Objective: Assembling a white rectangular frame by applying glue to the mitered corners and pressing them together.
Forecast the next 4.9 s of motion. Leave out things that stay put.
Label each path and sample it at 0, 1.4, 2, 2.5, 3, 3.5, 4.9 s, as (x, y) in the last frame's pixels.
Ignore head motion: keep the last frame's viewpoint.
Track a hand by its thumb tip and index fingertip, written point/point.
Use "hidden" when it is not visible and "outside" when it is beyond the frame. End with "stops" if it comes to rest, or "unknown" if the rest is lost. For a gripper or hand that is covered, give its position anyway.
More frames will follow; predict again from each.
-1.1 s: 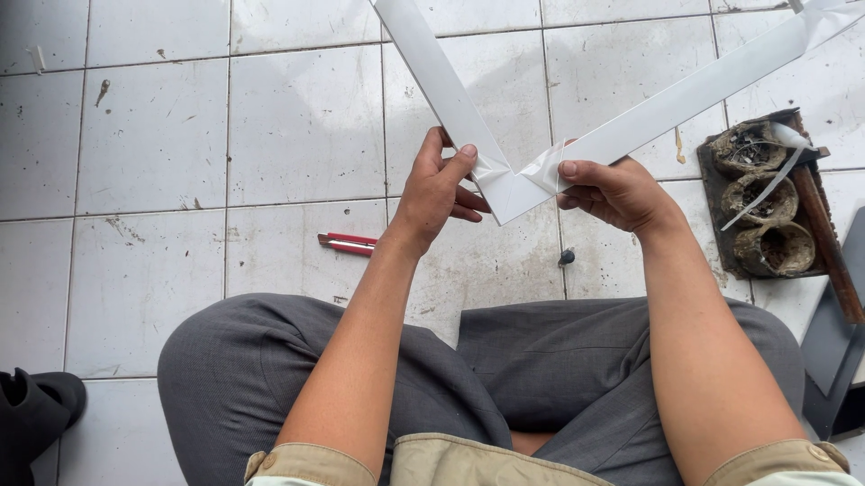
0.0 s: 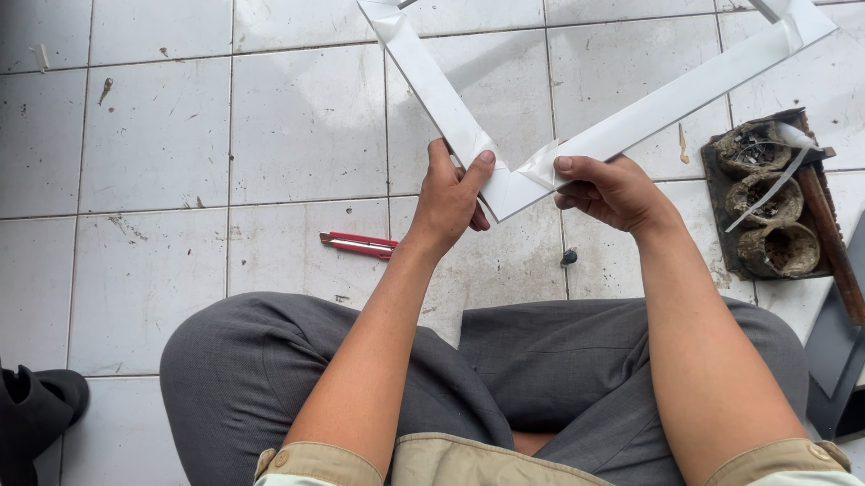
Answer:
left hand: (487, 152)/(467, 153) (491, 140)/(462, 153) (509, 149)/(458, 156) (512, 156)/(458, 156) (512, 160)/(458, 156) (475, 133)/(460, 152) (513, 163)/(458, 151)

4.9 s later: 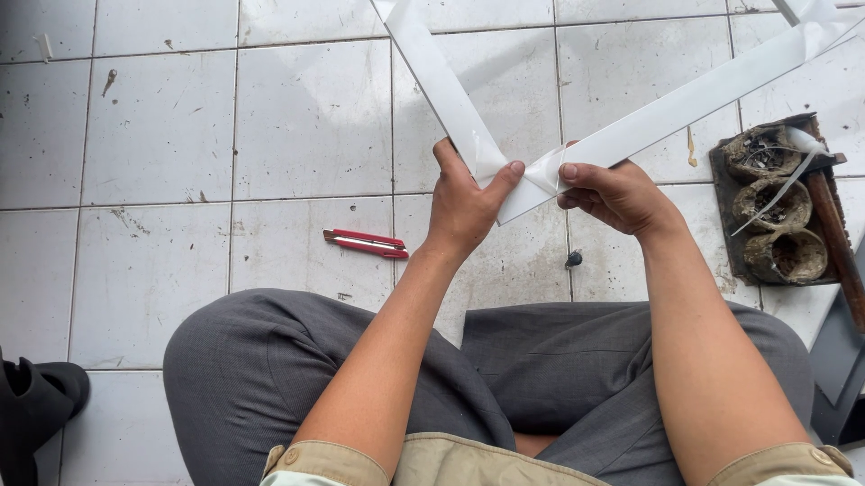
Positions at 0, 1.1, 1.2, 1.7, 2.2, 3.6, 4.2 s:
left hand: (521, 162)/(466, 149) (553, 194)/(454, 129) (560, 214)/(455, 126) (571, 210)/(455, 122) (563, 194)/(455, 110) (565, 224)/(459, 115) (561, 230)/(457, 119)
right hand: (559, 172)/(568, 172) (564, 162)/(567, 163) (568, 163)/(571, 163) (578, 156)/(582, 167) (577, 164)/(579, 164) stops

